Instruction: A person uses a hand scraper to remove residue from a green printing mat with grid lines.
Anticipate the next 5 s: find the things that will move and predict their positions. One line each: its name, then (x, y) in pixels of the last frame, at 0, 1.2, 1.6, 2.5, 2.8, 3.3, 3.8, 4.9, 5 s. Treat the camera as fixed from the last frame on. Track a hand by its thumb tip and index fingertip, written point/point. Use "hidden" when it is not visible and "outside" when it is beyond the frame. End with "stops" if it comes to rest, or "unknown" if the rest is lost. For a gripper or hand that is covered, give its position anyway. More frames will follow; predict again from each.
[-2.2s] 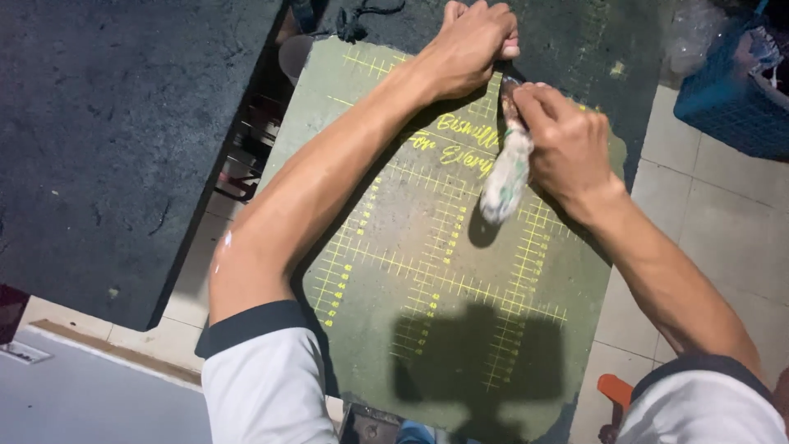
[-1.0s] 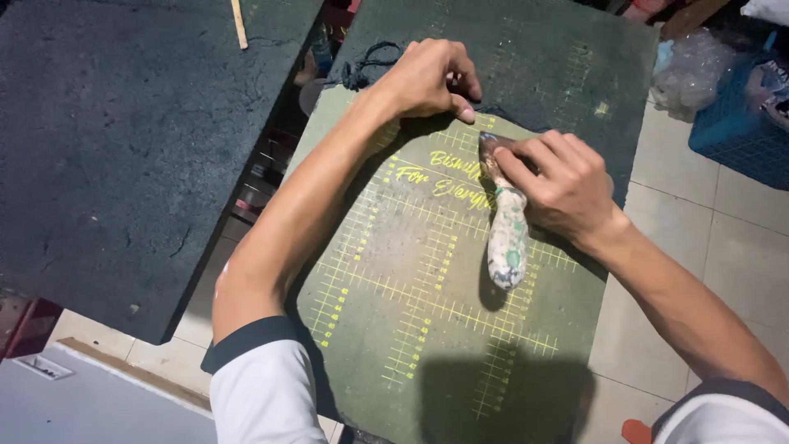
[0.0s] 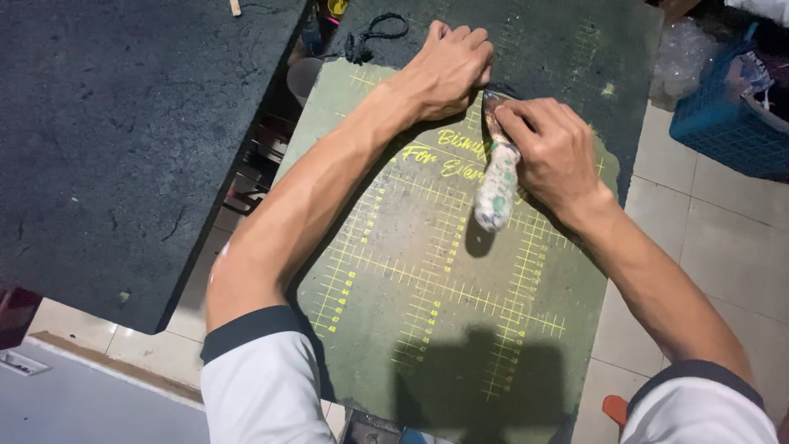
hand scraper with white wrapped handle: (499, 166) (494, 170) (490, 166) (487, 173) (491, 171) (481, 159) (481, 170) (488, 155) (483, 165)
left hand: (467, 78)/(478, 74) (481, 71)/(479, 75) (477, 70)/(479, 75) (477, 95)/(476, 74) (473, 73)/(462, 83) (478, 68)/(473, 63) (469, 63)/(473, 64) (448, 69)/(468, 71) (454, 65)/(469, 68)
right hand: (490, 125)/(500, 111) (489, 125)/(494, 111) (501, 126)/(495, 114) (505, 128)/(495, 118) (496, 124)/(496, 111) (491, 111)/(486, 106) (470, 129)/(484, 117) (494, 110)/(493, 102) (480, 124)/(493, 111)

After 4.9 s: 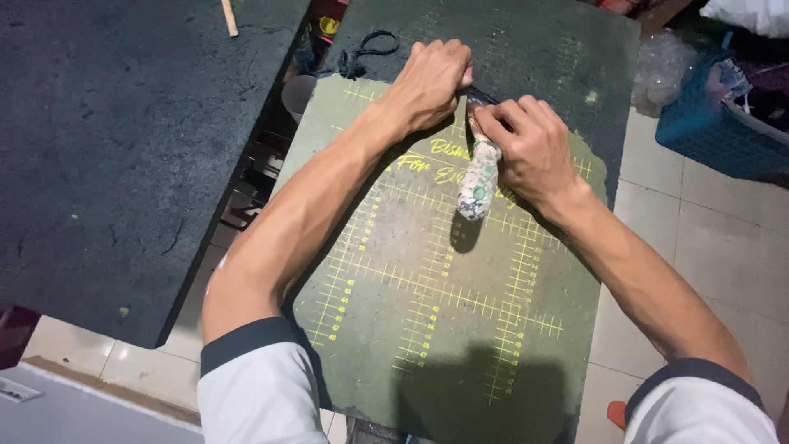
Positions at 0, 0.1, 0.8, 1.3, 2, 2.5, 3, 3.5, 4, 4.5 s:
hand scraper with white wrapped handle: (481, 163) (476, 173) (479, 180) (477, 176) (465, 160) (468, 162) (473, 165) (445, 163) (452, 164) (435, 155)
left hand: (439, 82)/(458, 83) (445, 78)/(459, 81) (463, 78)/(462, 77) (451, 90)/(444, 90) (438, 72)/(439, 81) (406, 21)/(419, 42) (431, 87)/(439, 81) (395, 32)/(395, 29) (398, 32)/(390, 16) (391, 43)/(391, 39)
right hand: (485, 119)/(483, 112) (472, 133)/(483, 120) (480, 131)/(478, 126) (464, 135)/(466, 121) (446, 129)/(453, 112) (450, 126)/(450, 112) (447, 130)/(447, 114) (438, 123)/(438, 107) (429, 136)/(429, 114) (417, 124)/(419, 104)

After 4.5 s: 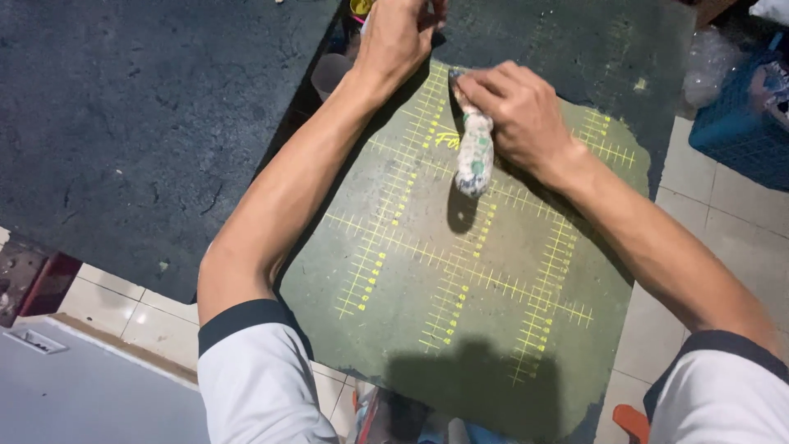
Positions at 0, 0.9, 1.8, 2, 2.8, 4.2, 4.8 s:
hand scraper with white wrapped handle: (475, 136) (464, 140) (453, 131) (456, 132) (461, 129) (471, 124) (485, 142)
left hand: (436, 19)/(438, 14) (441, 44)/(437, 42) (440, 47)/(438, 46) (439, 46)/(437, 48) (441, 46)/(439, 43) (436, 57)/(445, 62) (447, 50)/(459, 37)

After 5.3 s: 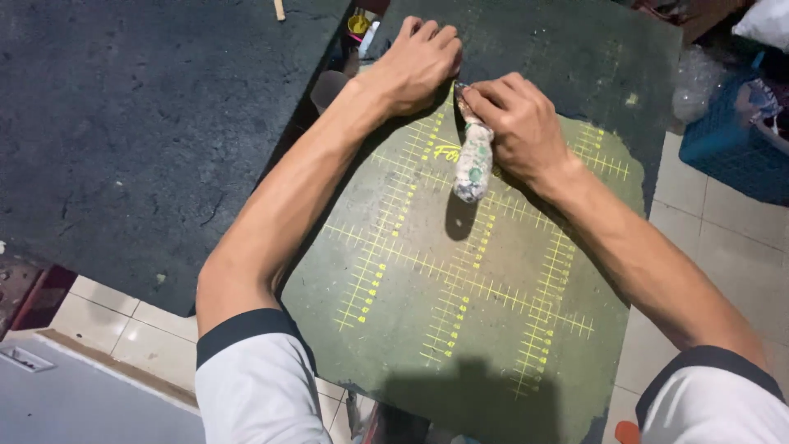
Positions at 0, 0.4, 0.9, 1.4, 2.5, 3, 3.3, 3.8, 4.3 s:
hand scraper with white wrapped handle: (475, 147) (473, 147) (460, 140) (457, 132) (486, 101) (532, 146) (521, 146) (455, 144) (452, 149)
left hand: (438, 69)/(449, 56) (449, 60)/(450, 56) (449, 58)/(448, 59) (446, 58)/(448, 59) (439, 26)/(440, 30) (439, 67)/(438, 65) (432, 60)/(438, 48) (441, 50)/(436, 52) (436, 49)/(434, 54)
right hand: (466, 108)/(468, 93) (467, 107)/(466, 91) (461, 110)/(463, 87) (466, 98)/(455, 82) (475, 84)/(464, 65) (478, 82)/(475, 72) (482, 88)/(472, 77) (450, 106)/(451, 89) (446, 110)/(448, 93)

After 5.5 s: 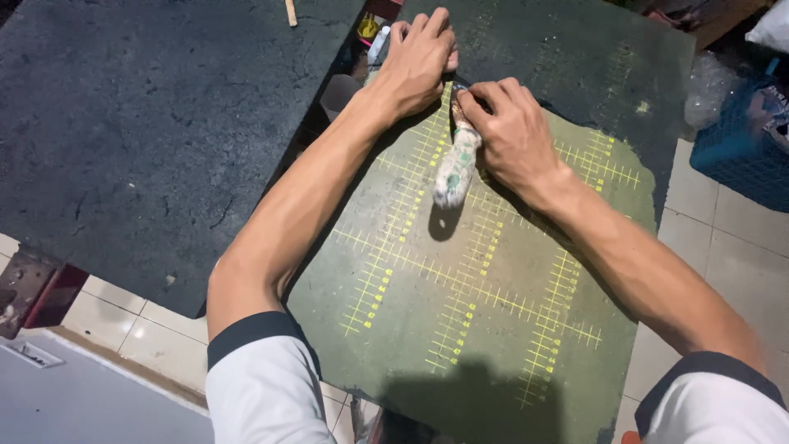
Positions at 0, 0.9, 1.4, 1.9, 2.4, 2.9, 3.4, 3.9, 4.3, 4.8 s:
hand scraper with white wrapped handle: (460, 150) (461, 158) (472, 162) (466, 158) (467, 158) (467, 158) (472, 165) stops
left hand: (427, 68)/(443, 56) (459, 51)/(449, 57) (459, 71)/(460, 62) (463, 65)/(458, 61) (457, 66)/(458, 62) (457, 63)/(459, 60) (460, 60)/(458, 59) (455, 64)/(463, 58) (448, 73)/(467, 72) (472, 66)/(468, 61)
right hand: (478, 110)/(468, 91) (479, 120)/(473, 97) (472, 125)/(479, 102) (481, 117)/(477, 95) (471, 120)/(479, 102) (472, 125)/(482, 104) (471, 130)/(487, 105) (478, 126)/(488, 101) (490, 111)/(486, 98) (475, 125)/(486, 109)

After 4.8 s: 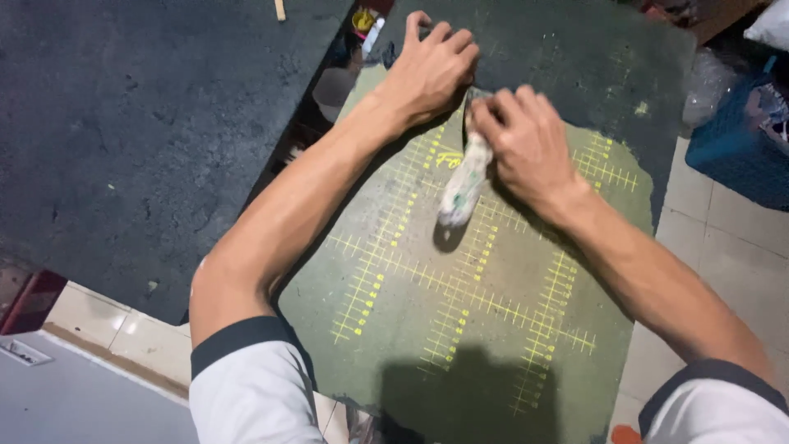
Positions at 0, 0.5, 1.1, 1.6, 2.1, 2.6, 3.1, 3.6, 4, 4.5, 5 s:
hand scraper with white wrapped handle: (470, 164) (463, 174) (460, 164) (455, 169) (463, 160) (453, 157) stops
left hand: (467, 65)/(463, 60) (464, 67)/(461, 65) (464, 67)/(462, 63) (461, 64)/(461, 59) (456, 63)/(452, 69) (456, 60)/(456, 65) (454, 63)/(459, 67) (442, 62)/(454, 67) (438, 61)/(453, 65) (437, 59)/(449, 65) (438, 58)/(444, 68)
right hand: (471, 127)/(482, 110) (473, 129)/(478, 110) (462, 126)/(474, 111) (465, 121)/(473, 100) (478, 114)/(475, 94) (459, 117)/(472, 98) (454, 121)/(466, 109) (457, 120)/(468, 105) (468, 114)/(471, 96) (484, 109)/(470, 93) (466, 110)/(465, 93)

